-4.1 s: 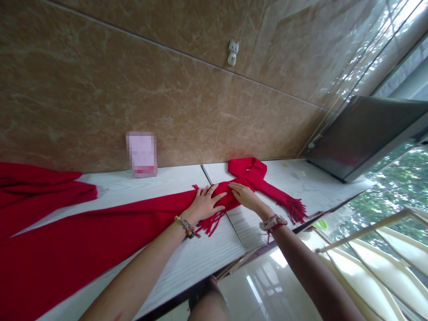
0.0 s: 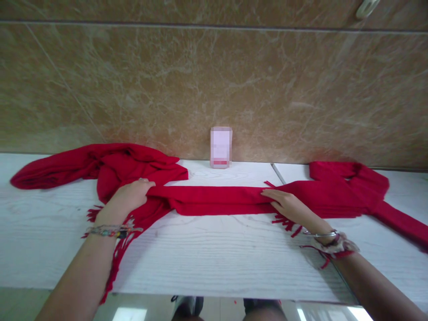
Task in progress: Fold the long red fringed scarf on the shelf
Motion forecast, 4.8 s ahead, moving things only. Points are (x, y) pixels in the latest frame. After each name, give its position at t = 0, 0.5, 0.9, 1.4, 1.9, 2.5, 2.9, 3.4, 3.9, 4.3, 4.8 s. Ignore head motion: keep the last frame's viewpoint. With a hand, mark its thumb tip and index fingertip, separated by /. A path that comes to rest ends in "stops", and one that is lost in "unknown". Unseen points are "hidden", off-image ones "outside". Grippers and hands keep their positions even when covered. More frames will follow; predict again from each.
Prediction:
long red fringed scarf: (231, 200) (226, 200) (222, 202) (221, 204) (220, 203) (220, 204) (221, 203) (222, 206) stops
right hand: (271, 200)/(257, 195) (247, 199)/(232, 193) (237, 199)/(223, 195) (235, 202)/(221, 196) (234, 203)/(222, 198) (233, 202)/(222, 198) (231, 201)/(222, 195) (235, 206)/(224, 203) (237, 214)/(223, 214) (233, 213)/(218, 211) (235, 214)/(217, 216)

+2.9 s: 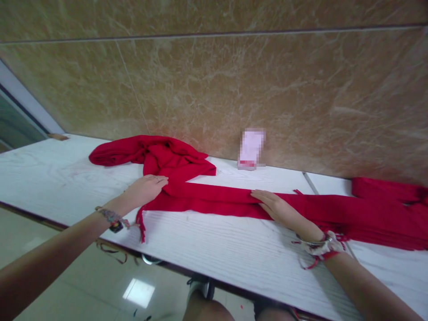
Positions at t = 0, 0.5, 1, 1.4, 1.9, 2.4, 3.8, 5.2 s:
left hand: (155, 185)/(167, 183) (139, 199)/(158, 197) (142, 203)/(158, 201) (193, 210)/(209, 201) (165, 203)/(192, 201) (153, 205)/(177, 204) (234, 209)/(242, 196) (270, 214)/(289, 216)
right hand: (258, 202)/(248, 196) (263, 208)/(251, 204) (263, 217)/(248, 214) (259, 215)/(243, 210) (260, 216)/(242, 214) (261, 220)/(245, 217) (270, 217)/(263, 200) (326, 215)/(301, 207)

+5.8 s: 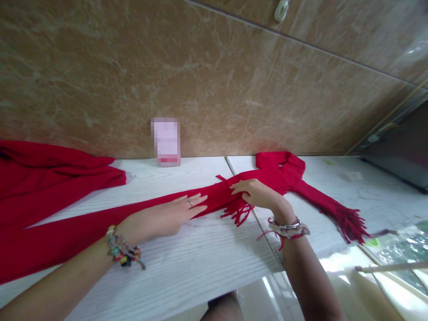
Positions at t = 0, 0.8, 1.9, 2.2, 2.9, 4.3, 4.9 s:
left hand: (176, 215)/(208, 211) (202, 225)/(214, 212) (206, 229)/(215, 212) (204, 230)/(215, 212) (183, 229)/(193, 212) (160, 217)/(185, 207) (174, 239)/(190, 219)
right hand: (245, 194)/(228, 197) (236, 191)/(233, 178) (227, 184)/(223, 172) (215, 203)/(211, 190) (215, 201)/(210, 189) (209, 205)/(195, 203) (205, 217)/(195, 209)

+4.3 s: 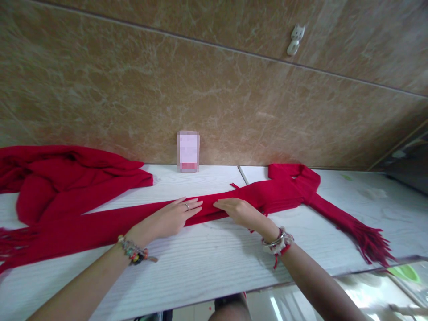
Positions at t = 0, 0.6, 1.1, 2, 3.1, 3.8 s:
left hand: (182, 216)/(202, 210) (194, 236)/(207, 221) (197, 223)/(205, 208) (194, 236)/(206, 223) (206, 199)/(209, 197) (218, 191)/(217, 189)
right hand: (225, 209)/(212, 207) (221, 220)/(212, 212) (220, 224)/(209, 216) (221, 218)/(210, 210) (221, 216)/(220, 216) (220, 208)/(216, 206)

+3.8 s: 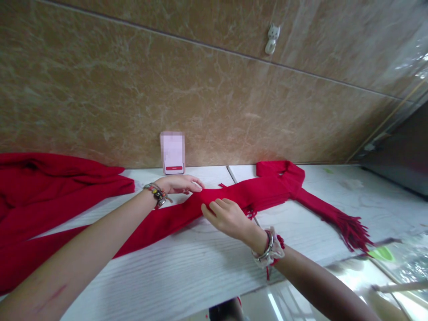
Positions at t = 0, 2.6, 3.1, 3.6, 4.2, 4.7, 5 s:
long red fringed scarf: (191, 210) (218, 204) (178, 213) (162, 215) (157, 217) stops
left hand: (204, 193)/(205, 191) (253, 199)/(260, 194) (212, 205)/(225, 201) (200, 211)/(211, 198) (192, 211)/(204, 190) (199, 209)/(205, 193) (194, 206)/(204, 192)

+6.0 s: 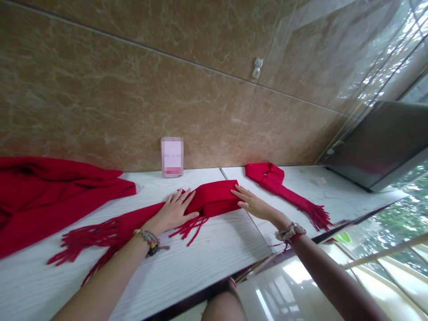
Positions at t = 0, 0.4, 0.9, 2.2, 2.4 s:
long red fringed scarf: (164, 217) (168, 215) (176, 202) (173, 207) (175, 207)
left hand: (197, 212)/(193, 193) (190, 199)/(192, 189) (177, 195)/(175, 194) (118, 211)/(151, 195) (114, 213)/(152, 199)
right hand: (236, 203)/(229, 192) (214, 191)/(211, 182) (219, 194)/(216, 184) (188, 210)/(181, 211) (191, 204)/(182, 203)

